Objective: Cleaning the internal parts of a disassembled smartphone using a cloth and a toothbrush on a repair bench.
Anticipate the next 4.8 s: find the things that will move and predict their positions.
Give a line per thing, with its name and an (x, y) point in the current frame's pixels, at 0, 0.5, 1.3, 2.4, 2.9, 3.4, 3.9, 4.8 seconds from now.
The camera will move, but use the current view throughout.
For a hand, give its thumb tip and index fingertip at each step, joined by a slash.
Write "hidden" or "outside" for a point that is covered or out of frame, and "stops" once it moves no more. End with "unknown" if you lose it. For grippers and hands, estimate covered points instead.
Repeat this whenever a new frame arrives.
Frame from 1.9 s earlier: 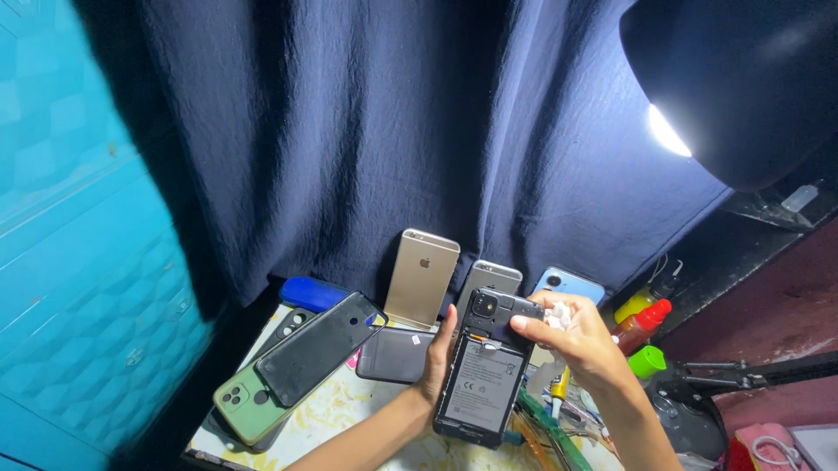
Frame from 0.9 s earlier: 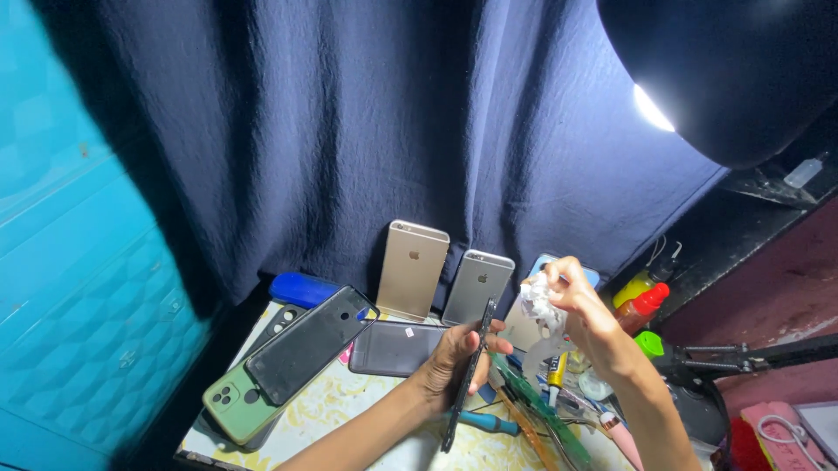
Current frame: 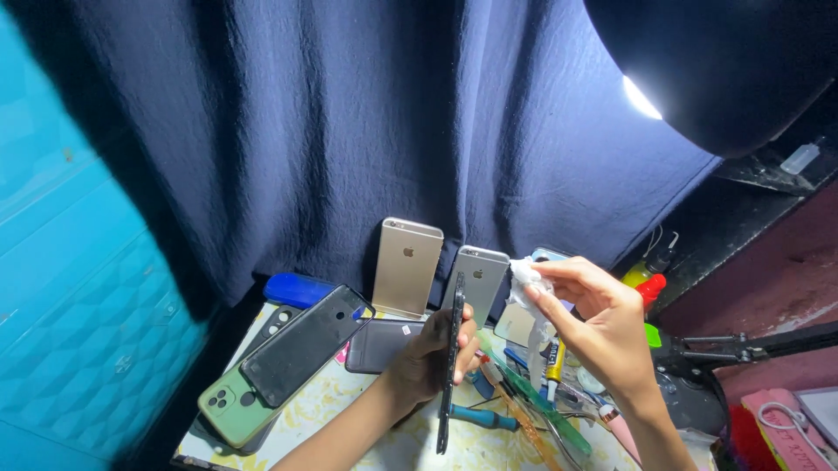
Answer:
black smartphone with back cover removed: (452, 362) (436, 356) (468, 362) (456, 353) (454, 357) (446, 345) (431, 316) (431, 322)
crumpled white cloth: (532, 285) (528, 285) (495, 302) (470, 310) (475, 304) (453, 324) (433, 397) (508, 353)
left hand: (449, 334)/(470, 318) (431, 321)/(467, 307) (478, 337)/(472, 329) (466, 319)/(478, 311) (465, 321)/(477, 313) (454, 307)/(468, 305) (434, 292)/(442, 298) (426, 285)/(436, 276)
right hand: (530, 294)/(530, 269) (529, 301)/(528, 276) (509, 331)/(498, 307) (487, 335)/(470, 315) (491, 319)/(481, 308) (467, 341)/(456, 330) (443, 411)/(439, 406) (528, 395)/(525, 380)

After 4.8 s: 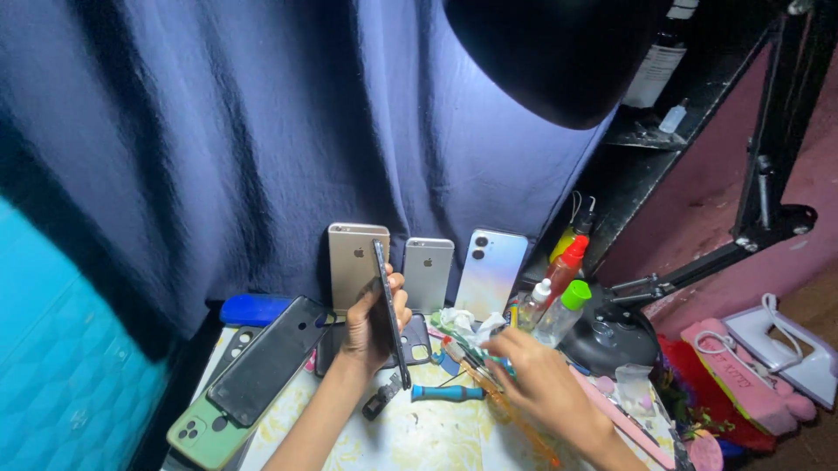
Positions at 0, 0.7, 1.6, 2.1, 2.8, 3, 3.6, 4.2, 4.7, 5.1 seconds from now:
black smartphone with back cover removed: (392, 314) (401, 320) (421, 328) (419, 326) (422, 327) (412, 322) (419, 326) (416, 327) (403, 318) (389, 305)
green toothbrush: (474, 351) (499, 345) (435, 305) (443, 326) (452, 318) (447, 332) (473, 303) (440, 320) (424, 336) (414, 349)
left hand: (381, 280)/(390, 270) (393, 285)/(408, 290) (428, 308)/(431, 278) (424, 304)/(425, 275) (427, 303)/(422, 275) (419, 297)/(416, 273) (422, 300)/(419, 276) (421, 300)/(418, 275) (398, 287)/(400, 278) (377, 279)/(383, 274)
right hand: (491, 363)/(486, 350) (534, 357)/(521, 331) (465, 344)/(461, 295) (462, 364)/(475, 319) (467, 356)/(484, 313) (463, 366)/(474, 325) (481, 340)/(506, 304) (462, 354)/(468, 317) (451, 370)/(451, 332) (443, 382)/(440, 345)

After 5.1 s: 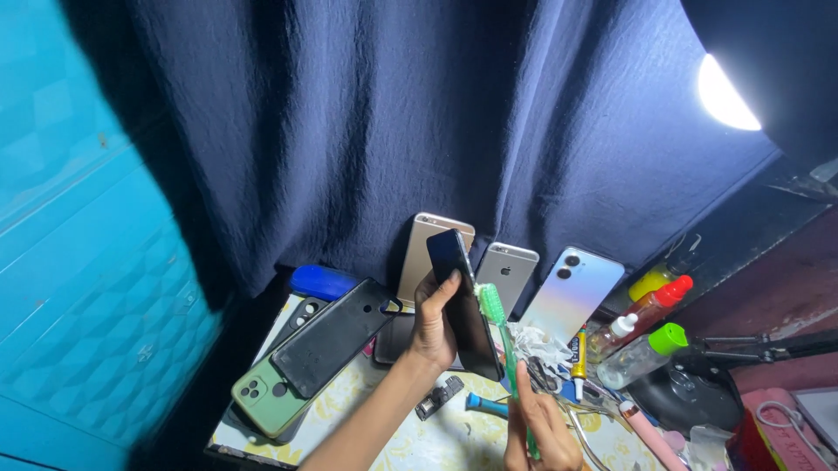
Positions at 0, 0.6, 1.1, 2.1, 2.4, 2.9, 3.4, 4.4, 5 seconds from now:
black smartphone with back cover removed: (465, 306) (457, 302) (449, 295) (444, 288) (446, 292) (443, 286) (450, 295) (456, 302) (476, 328)
crumpled white cloth: (540, 347) (540, 347) (540, 347) (540, 347) (540, 347) (540, 347) (540, 347) (530, 334) (496, 381)
green toothbrush: (509, 362) (507, 363) (499, 377) hidden hidden hidden (617, 450) hidden hidden
left hand: (458, 278)/(462, 273) (447, 274)/(457, 272) (439, 266)/(449, 263) (434, 259)/(444, 261) (443, 259)/(446, 260) (434, 252)/(439, 256) (437, 268)/(453, 269) (440, 271)/(460, 274) (480, 293)/(491, 286)
right hand: (513, 399)/(520, 360) (509, 401)/(511, 357) (493, 435)/(506, 378) unknown

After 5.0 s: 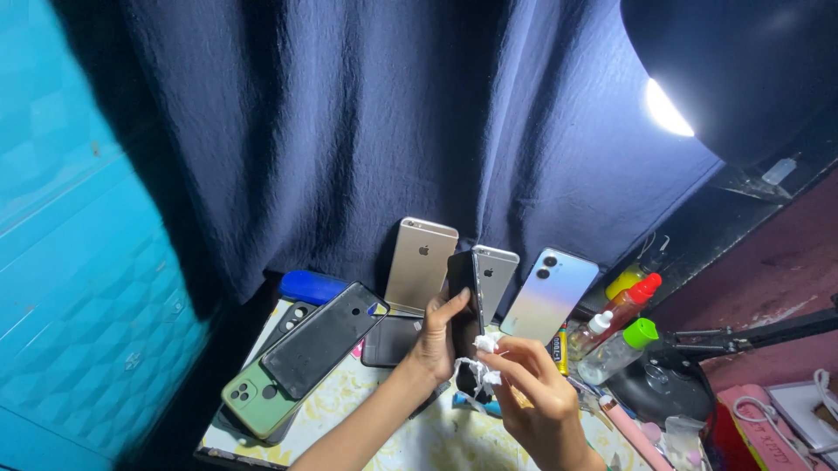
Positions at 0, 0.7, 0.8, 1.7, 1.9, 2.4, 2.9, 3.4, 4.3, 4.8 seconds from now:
black smartphone with back cover removed: (466, 322) (467, 319) (481, 338) (496, 360) (497, 366) (500, 362) (495, 361) (498, 363) (488, 352) (478, 334)
crumpled white cloth: (483, 360) (480, 388) (496, 369) (548, 328) (547, 320) (555, 325) (541, 352) (607, 341) (517, 345) (489, 380)
left hand: (469, 289)/(480, 283) (476, 293)/(485, 286) (493, 313)/(488, 308) (515, 344)/(523, 319) (518, 353)/(526, 331) (518, 349)/(524, 328) (514, 343)/(524, 322) (515, 351)/(522, 330) (503, 324)/(509, 313) (489, 304)/(493, 294)
right hand: (507, 374)/(481, 359) (512, 402)/(479, 384) (529, 388)/(499, 359) (555, 326)/(553, 305) (554, 307)/(541, 298) (564, 314)/(547, 299) (569, 349)/(548, 335) (612, 341)/(610, 314) (531, 346)/(525, 328) (510, 393)/(493, 372)

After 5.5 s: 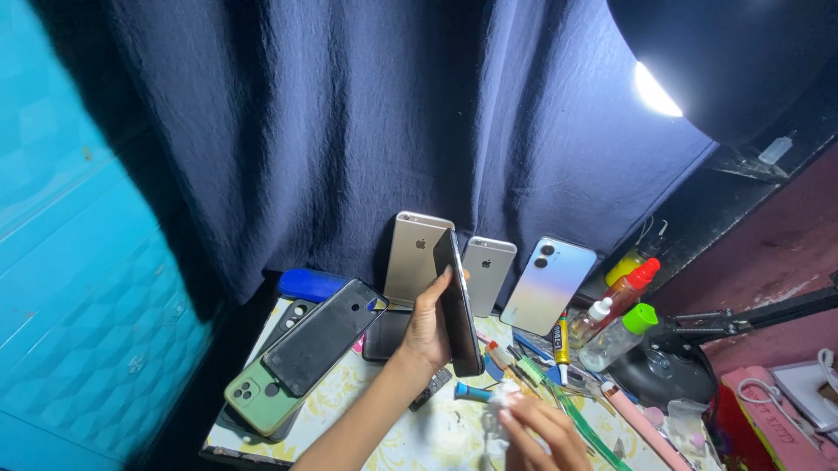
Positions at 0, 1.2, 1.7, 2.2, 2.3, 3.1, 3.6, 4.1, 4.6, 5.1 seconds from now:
black smartphone with back cover removed: (458, 304) (463, 318) (442, 295) (436, 293) (435, 300) (463, 308) (475, 300) (467, 299) (438, 276) (465, 302)
crumpled white cloth: (500, 407) (576, 318) (509, 327) (509, 327) (509, 327) (509, 327) (509, 327) (509, 327) (509, 327) hidden
left hand: (449, 269)/(465, 278) (462, 280)/(470, 285) (433, 271)/(437, 264) (415, 268)/(424, 267) (410, 274)/(419, 267) (418, 280)/(492, 287) (496, 349)/(484, 269) (495, 347)/(480, 265) (471, 321)/(450, 241) (490, 353)/(487, 267)
right hand: (506, 425)/(500, 410) (589, 313)/(586, 300) (474, 356)/(480, 350) (467, 360)/(477, 342) (462, 369)/(474, 347) (476, 375)/(488, 376) (497, 366)/(502, 359) (500, 365)/(517, 351) (529, 320)/(529, 319) (520, 334)/(520, 334)

